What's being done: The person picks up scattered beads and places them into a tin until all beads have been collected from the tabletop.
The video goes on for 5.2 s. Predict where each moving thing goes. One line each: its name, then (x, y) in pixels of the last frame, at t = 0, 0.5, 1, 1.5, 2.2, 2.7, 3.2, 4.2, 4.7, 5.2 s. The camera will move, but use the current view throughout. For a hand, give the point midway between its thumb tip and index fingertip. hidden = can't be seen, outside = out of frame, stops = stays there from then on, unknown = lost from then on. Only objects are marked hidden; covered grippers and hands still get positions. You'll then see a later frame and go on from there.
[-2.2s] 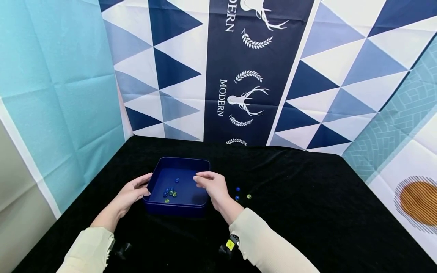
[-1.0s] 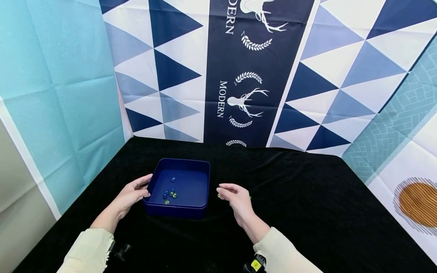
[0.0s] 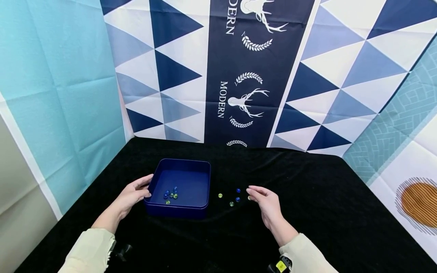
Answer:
right hand: (254, 188) (259, 189) (257, 195) (256, 198) (257, 191) (253, 185) (245, 181) (220, 174) (208, 171) (198, 173)

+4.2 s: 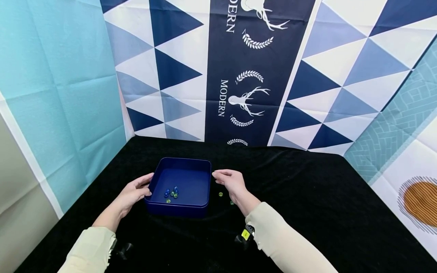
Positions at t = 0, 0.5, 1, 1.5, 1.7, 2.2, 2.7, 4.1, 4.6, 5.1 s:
right hand: (221, 173) (209, 171) (199, 172) (198, 173) (200, 174) (211, 177) (227, 180) (247, 182) (245, 187) (245, 189)

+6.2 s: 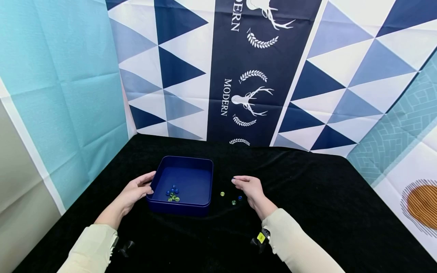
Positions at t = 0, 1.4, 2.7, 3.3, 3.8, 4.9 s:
right hand: (240, 180) (213, 170) (203, 172) (215, 177) (229, 182) (249, 191)

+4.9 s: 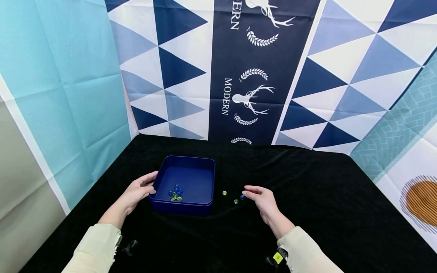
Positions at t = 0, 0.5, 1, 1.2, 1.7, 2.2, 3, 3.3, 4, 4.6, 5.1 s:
blue glass bead: (242, 197) (242, 198) (241, 198) (242, 196) hidden hidden hidden hidden hidden hidden (185, 193)
right hand: (251, 189) (248, 195) (248, 197) (249, 195) (247, 189) (242, 183) (229, 174) (222, 171) (206, 167) (199, 168) (200, 171)

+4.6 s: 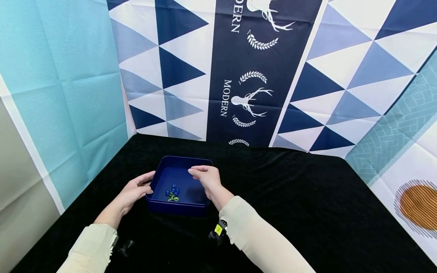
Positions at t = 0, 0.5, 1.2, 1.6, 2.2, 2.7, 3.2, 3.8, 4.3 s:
right hand: (197, 169) (199, 171) (211, 181) (223, 185) (236, 189) (239, 202) (240, 205) (240, 196) (235, 187)

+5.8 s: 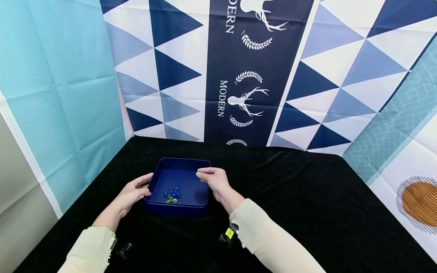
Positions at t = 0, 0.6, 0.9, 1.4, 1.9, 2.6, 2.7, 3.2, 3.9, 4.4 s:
right hand: (205, 172) (193, 173) (193, 173) (200, 173) (212, 175) (227, 177) (228, 178) (226, 185) (224, 192) (226, 196)

